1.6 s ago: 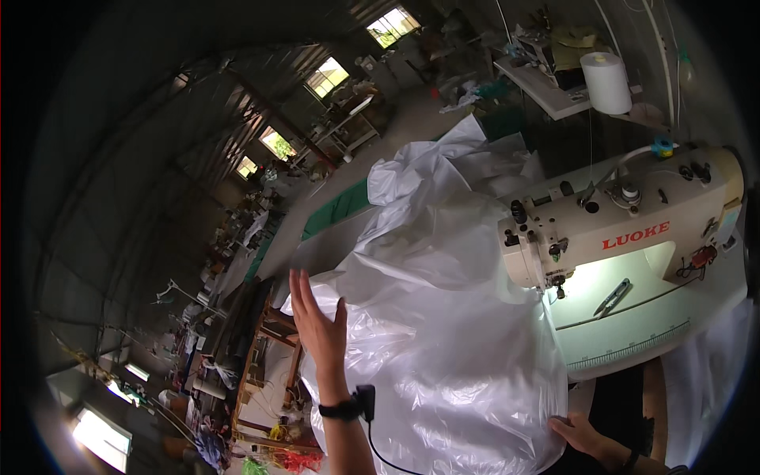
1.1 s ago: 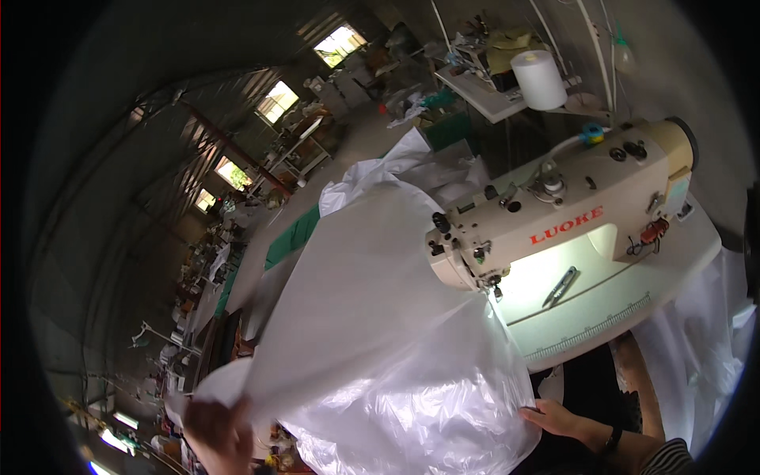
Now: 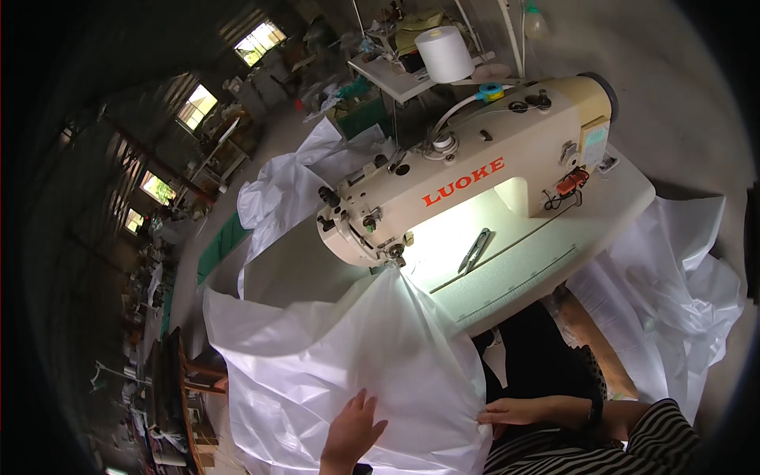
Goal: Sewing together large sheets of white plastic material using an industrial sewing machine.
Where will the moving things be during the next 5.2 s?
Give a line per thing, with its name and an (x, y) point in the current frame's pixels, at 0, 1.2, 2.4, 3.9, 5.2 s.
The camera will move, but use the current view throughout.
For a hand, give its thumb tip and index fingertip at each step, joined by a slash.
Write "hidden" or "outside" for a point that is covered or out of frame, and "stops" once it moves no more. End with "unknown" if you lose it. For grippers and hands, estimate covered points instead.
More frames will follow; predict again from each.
left hand: (388, 409)/(380, 384) (425, 327)/(423, 309) (412, 308)/(413, 289) (481, 430)/(449, 406) outside
right hand: (478, 418)/(474, 427) (469, 366)/(467, 347) (432, 315)/(425, 301) (481, 404)/(476, 389) outside

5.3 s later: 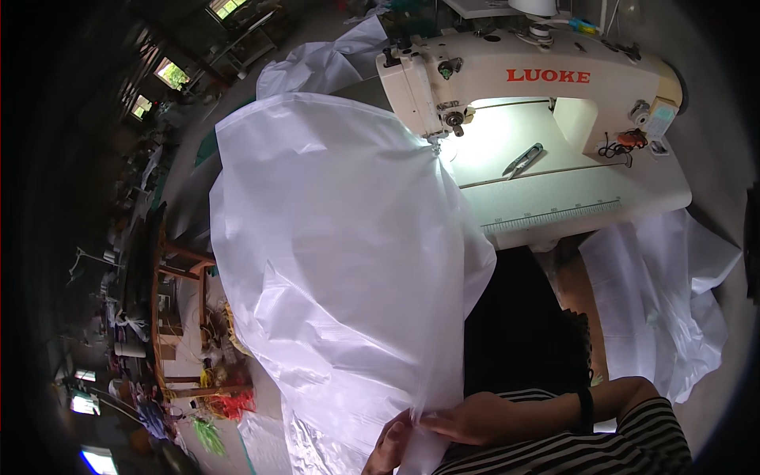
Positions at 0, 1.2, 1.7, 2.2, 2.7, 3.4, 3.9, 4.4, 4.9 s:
large white plastic sheet with clear liner: (347, 279) (339, 285) (341, 256) (334, 239) (324, 216) (331, 214) (338, 225) (341, 232) (344, 223)
left hand: (417, 422)/(415, 413) (440, 428)/(439, 422) (469, 412)/(468, 417) (457, 392)/(447, 397) (445, 283)/(446, 283) (435, 231)/(437, 222) (384, 303)/(384, 285) (366, 293)/(364, 289) (401, 310)/(393, 302)
right hand: (442, 436)/(416, 419) (459, 457)/(458, 446) (457, 365)/(436, 365) (458, 253)/(458, 220) (454, 248)/(453, 219) (440, 190)/(444, 188) (439, 306)/(443, 306) (481, 311)/(468, 298) (463, 322)/(460, 325)

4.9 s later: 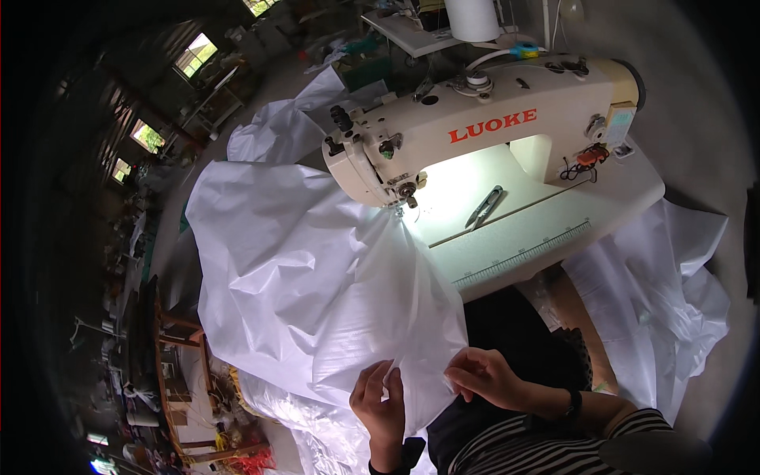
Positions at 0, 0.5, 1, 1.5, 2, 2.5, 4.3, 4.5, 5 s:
left hand: (392, 371)/(383, 366) (419, 368)/(408, 352) (372, 365)/(372, 370) (382, 370)/(361, 362) (394, 375)/(349, 348) (425, 382)/(429, 373) (473, 384)/(478, 379) (441, 347)/(449, 329) (438, 322)/(446, 299)
right hand: (449, 376)/(448, 378) (438, 380)/(437, 384) (449, 378)/(459, 372) (439, 386)/(433, 362) (415, 398)/(397, 363) (404, 419)/(399, 412) (467, 347)/(468, 317) (476, 350)/(472, 324) (475, 353)/(465, 332)

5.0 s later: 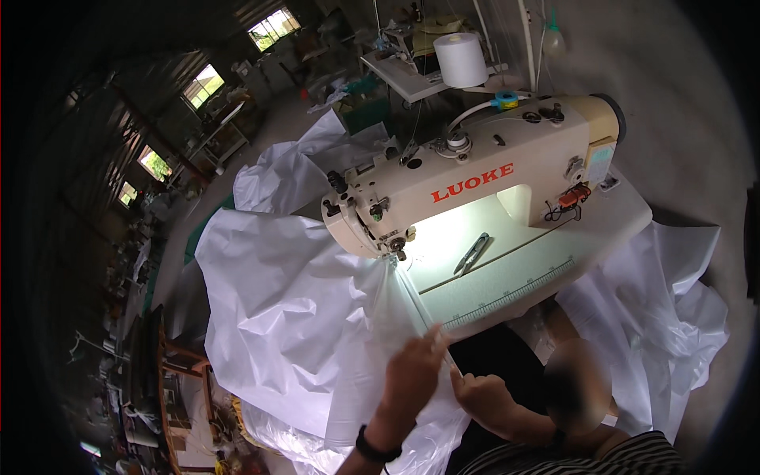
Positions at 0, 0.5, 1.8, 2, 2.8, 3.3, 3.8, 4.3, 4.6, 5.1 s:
large white plastic sheet with clear liner: (327, 342) (325, 344) (312, 339) (313, 336) (316, 341) (325, 356) (325, 362) stops
left hand: (427, 362)/(434, 341) (468, 449)/(474, 449) (366, 357)/(356, 331) (360, 338)/(352, 320) (350, 323)/(343, 305) (405, 435)/(409, 423) (412, 431)/(394, 419) (418, 419)/(414, 418) (479, 452)/(477, 443) (468, 428)/(461, 411)
right hand: (464, 389)/(454, 371) (453, 400)/(441, 377) (420, 333)/(408, 305) (414, 318)/(403, 292) (411, 305)/(400, 280) (438, 394)/(439, 377) (444, 412)/(444, 409) (439, 416)/(452, 411) (418, 433)/(424, 433) (435, 420)/(441, 412)

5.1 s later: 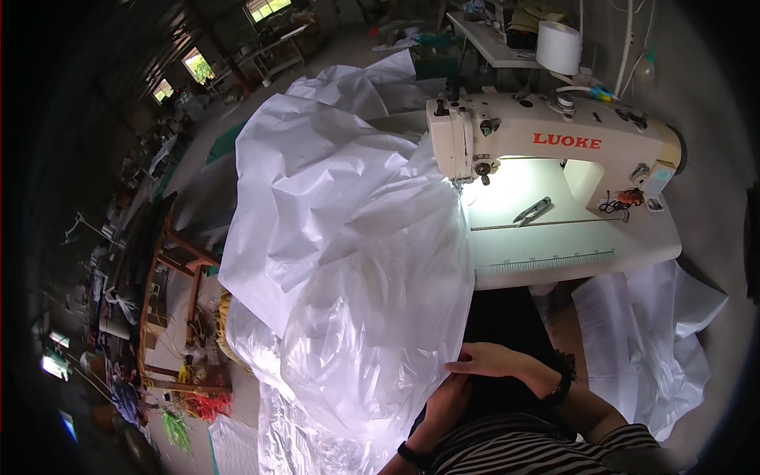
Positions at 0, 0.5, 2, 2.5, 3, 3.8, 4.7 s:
large white plastic sheet with clear liner: (354, 279) (343, 266) (360, 266) (366, 258) (368, 261) (373, 262) (354, 255)
left hand: (469, 388)/(469, 368) (413, 355)/(412, 333) (436, 416)/(441, 410) (482, 429)/(482, 423) (355, 342)/(348, 319) (376, 307)/(361, 274) (391, 305)/(382, 271)
right hand: (450, 367)/(453, 362) (465, 361)/(455, 353) (479, 381)/(469, 391) (483, 336)/(482, 328) (479, 352)/(469, 356) (476, 348)/(475, 338) (488, 357)/(502, 334)

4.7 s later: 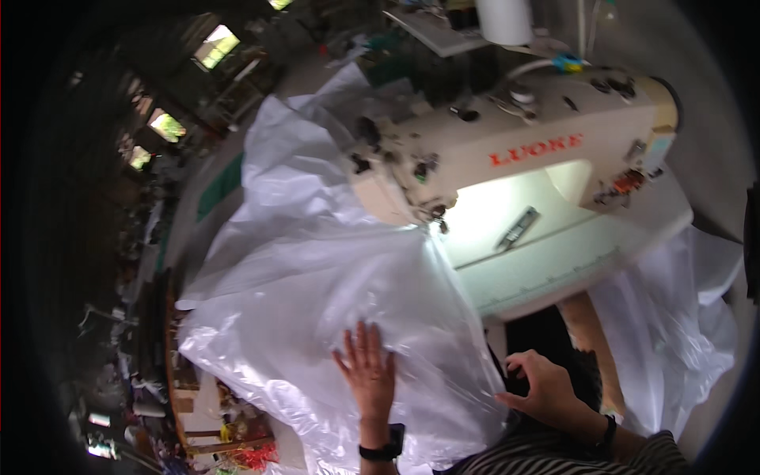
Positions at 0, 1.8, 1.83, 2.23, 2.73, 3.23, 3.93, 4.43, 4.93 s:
large white plastic sheet with clear liner: (338, 321) (323, 318) (333, 317) (335, 351) (349, 357) (346, 357) (342, 344) (336, 339) (332, 338)
left hand: (392, 355)/(373, 326) (500, 445)/(512, 418) (491, 416)/(508, 380) (346, 391)/(336, 380) (469, 322)/(457, 286) (470, 327)/(462, 293) (450, 287)/(453, 262) (440, 284)/(447, 261) (440, 287)/(445, 260)
right hand: (496, 397)/(509, 369) (483, 339)/(464, 342) (487, 333)/(467, 335) (493, 384)/(486, 367) (513, 364)/(512, 349) (485, 324)/(491, 298) (463, 273)/(469, 268) (467, 272)/(459, 265) (454, 256)/(443, 239)

